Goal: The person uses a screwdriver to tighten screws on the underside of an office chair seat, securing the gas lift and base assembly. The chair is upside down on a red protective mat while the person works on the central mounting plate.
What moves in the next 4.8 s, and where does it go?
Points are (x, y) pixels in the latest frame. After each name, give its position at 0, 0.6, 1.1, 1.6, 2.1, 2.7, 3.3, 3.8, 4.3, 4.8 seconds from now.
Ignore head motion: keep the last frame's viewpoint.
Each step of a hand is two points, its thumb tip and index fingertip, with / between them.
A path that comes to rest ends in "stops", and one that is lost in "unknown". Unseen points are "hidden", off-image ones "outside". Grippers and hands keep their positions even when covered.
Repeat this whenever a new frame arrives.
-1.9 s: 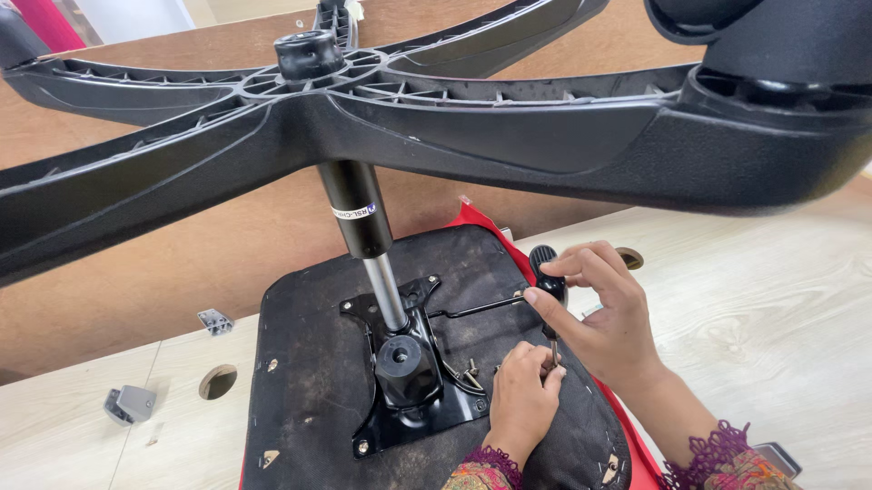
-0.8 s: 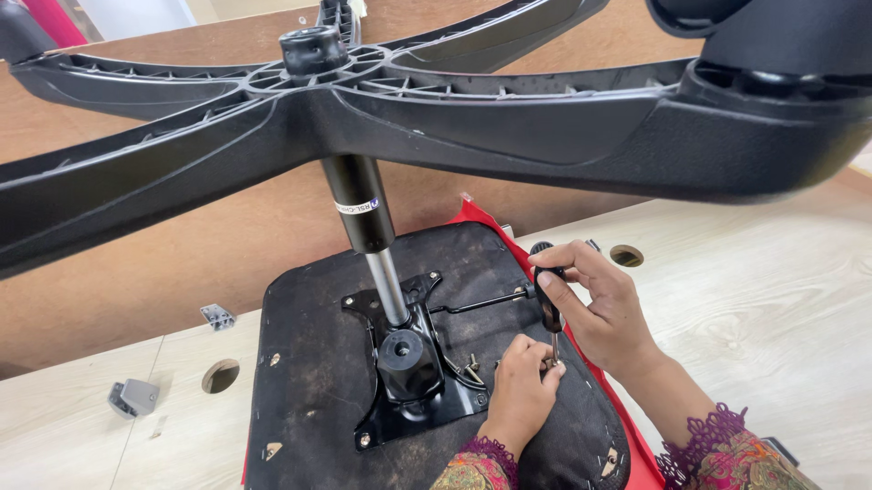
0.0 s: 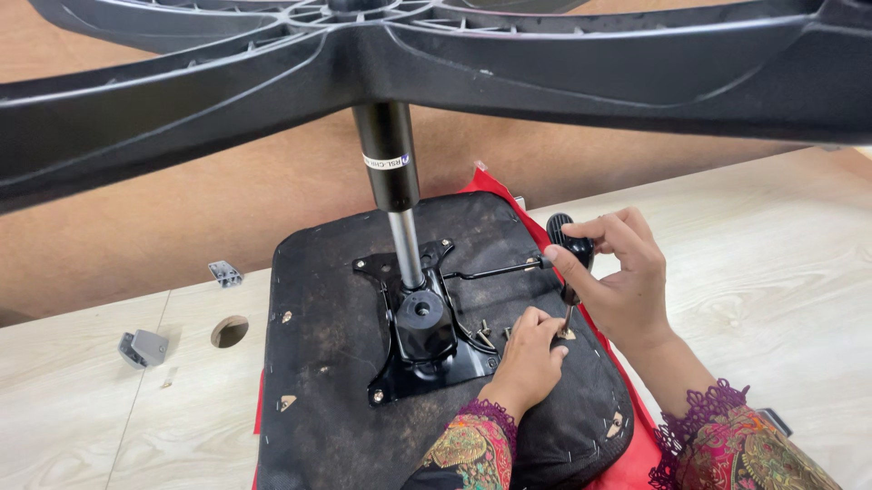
right hand: (551, 250)/(568, 234) (550, 249)/(569, 237) (553, 249)/(556, 232) (563, 247)/(562, 218) (582, 234)/(591, 222) (555, 242)/(579, 230) (566, 232)/(581, 227) (576, 238)/(574, 221) (588, 249)/(588, 220) (567, 248)/(591, 233)

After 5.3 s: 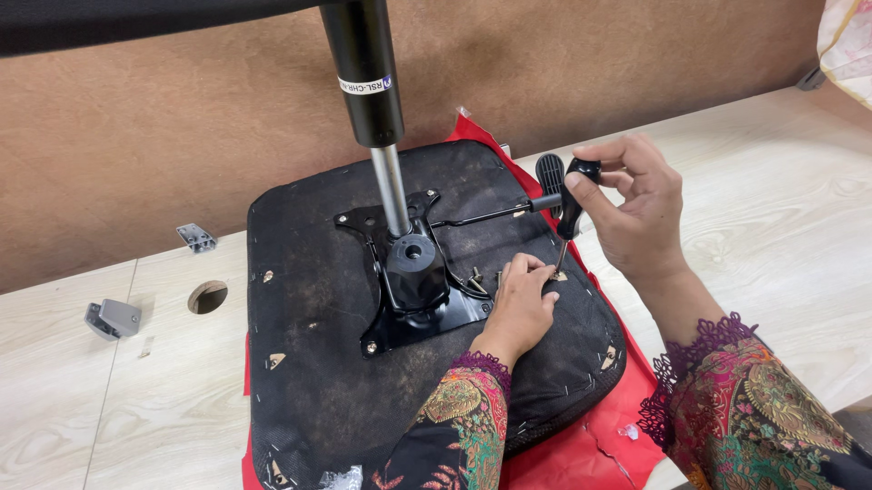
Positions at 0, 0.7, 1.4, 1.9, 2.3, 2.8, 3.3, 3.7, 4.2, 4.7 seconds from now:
right hand: (571, 175)/(577, 159) (575, 174)/(586, 156) (569, 169)/(579, 155) (581, 182)/(576, 149) (558, 184)/(583, 157) (570, 173)/(574, 163) (576, 174)/(569, 154) (566, 171)/(597, 156) (573, 174)/(582, 159) (597, 169)/(590, 150)

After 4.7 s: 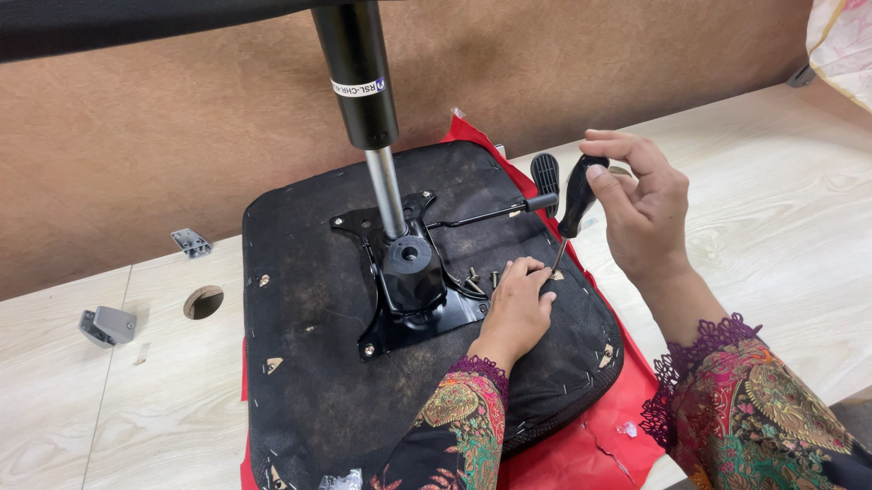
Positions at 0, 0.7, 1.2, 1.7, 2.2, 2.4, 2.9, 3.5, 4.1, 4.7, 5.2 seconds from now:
right hand: (593, 168)/(586, 148) (594, 169)/(594, 160) (563, 171)/(590, 164) (574, 167)/(584, 162) (589, 174)/(588, 154) (575, 169)/(588, 159) (584, 175)/(582, 156) (578, 174)/(576, 158) (565, 169)/(583, 158) (552, 178)/(578, 161) (562, 182)/(570, 161)

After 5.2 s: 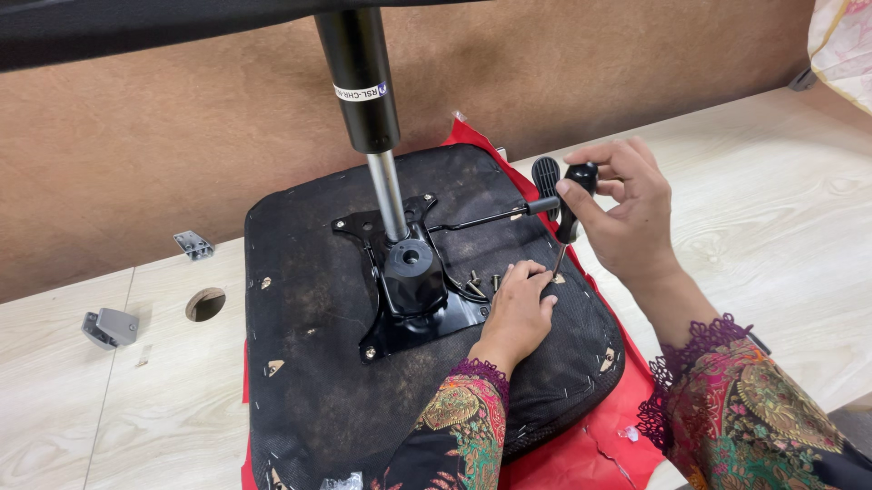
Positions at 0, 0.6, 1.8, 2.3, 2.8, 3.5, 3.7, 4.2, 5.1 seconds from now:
black-handled screwdriver: (568, 222) (568, 220) (569, 222) (571, 224) (565, 220) (569, 221) (568, 221) (571, 217) (563, 244)
left hand: (553, 299)/(552, 276) (554, 299)/(551, 276) (553, 299)/(550, 277) (552, 300)/(550, 277) (551, 300)/(550, 278) (550, 300)/(549, 277) (550, 300)/(549, 277) (550, 297)/(548, 273) (495, 313)/(488, 283)
right hand: (562, 184)/(570, 164) (574, 180)/(577, 160) (561, 186)/(574, 161) (556, 183)/(570, 164) (568, 211)/(557, 165) (564, 205)/(569, 155) (560, 205)/(572, 156) (557, 199)/(580, 151) (568, 233)/(616, 220)

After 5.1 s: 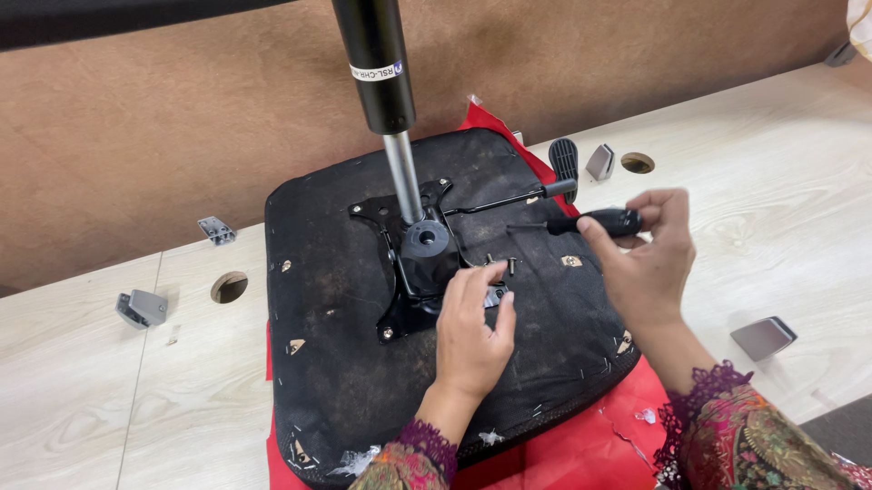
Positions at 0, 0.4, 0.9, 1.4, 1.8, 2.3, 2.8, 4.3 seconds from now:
black-handled screwdriver: (579, 225) (538, 257) (528, 245) (523, 254) stops
small metal screw: (511, 265) (511, 265) (511, 265) (506, 254) (503, 245) (498, 234) (533, 256) (503, 284)
left hand: (508, 298)/(502, 268) (454, 306)/(425, 294) (456, 292)/(414, 273) (449, 296)/(418, 274) (449, 297)/(418, 273) (450, 298)/(419, 275) (441, 297)/(415, 288) (418, 328)/(368, 286)
right hand: (585, 218)/(635, 205) (547, 274)/(580, 269) (524, 260)/(537, 253) (496, 272)/(495, 262) (492, 264)/(496, 254) (503, 243)/(512, 210) (538, 244)/(547, 235) (511, 269)/(523, 266)

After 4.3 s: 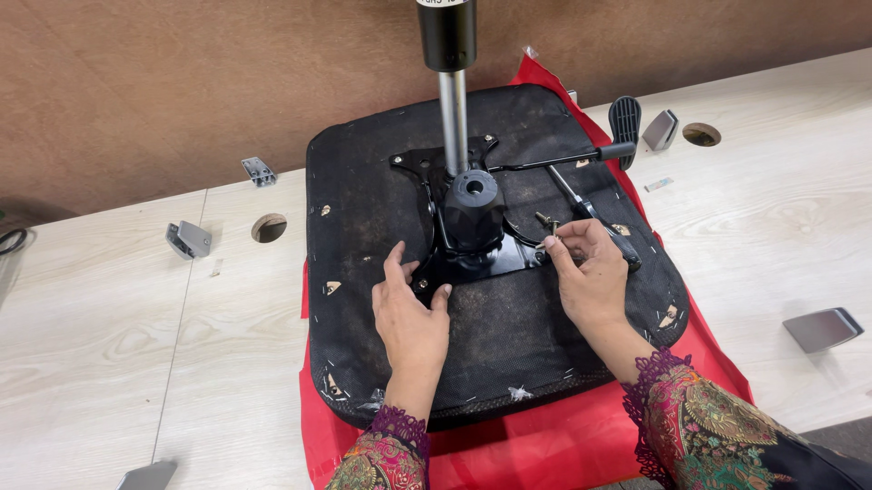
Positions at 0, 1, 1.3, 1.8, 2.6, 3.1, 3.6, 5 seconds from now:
black-handled screwdriver: (590, 215) (590, 215) (590, 215) (590, 215) (585, 200) (598, 142) (574, 144) (583, 121)
left hand: (447, 291)/(400, 245) (450, 290)/(417, 257) (459, 286)/(439, 264) (539, 275)/(533, 236) (548, 254)/(536, 253) stops
right hand: (548, 237)/(560, 235) (544, 250)/(550, 245) (539, 252)/(542, 245) (537, 250)/(545, 238) (595, 236)/(618, 214) (623, 139)/(651, 93) (585, 162)/(609, 114) (579, 166)/(604, 118)

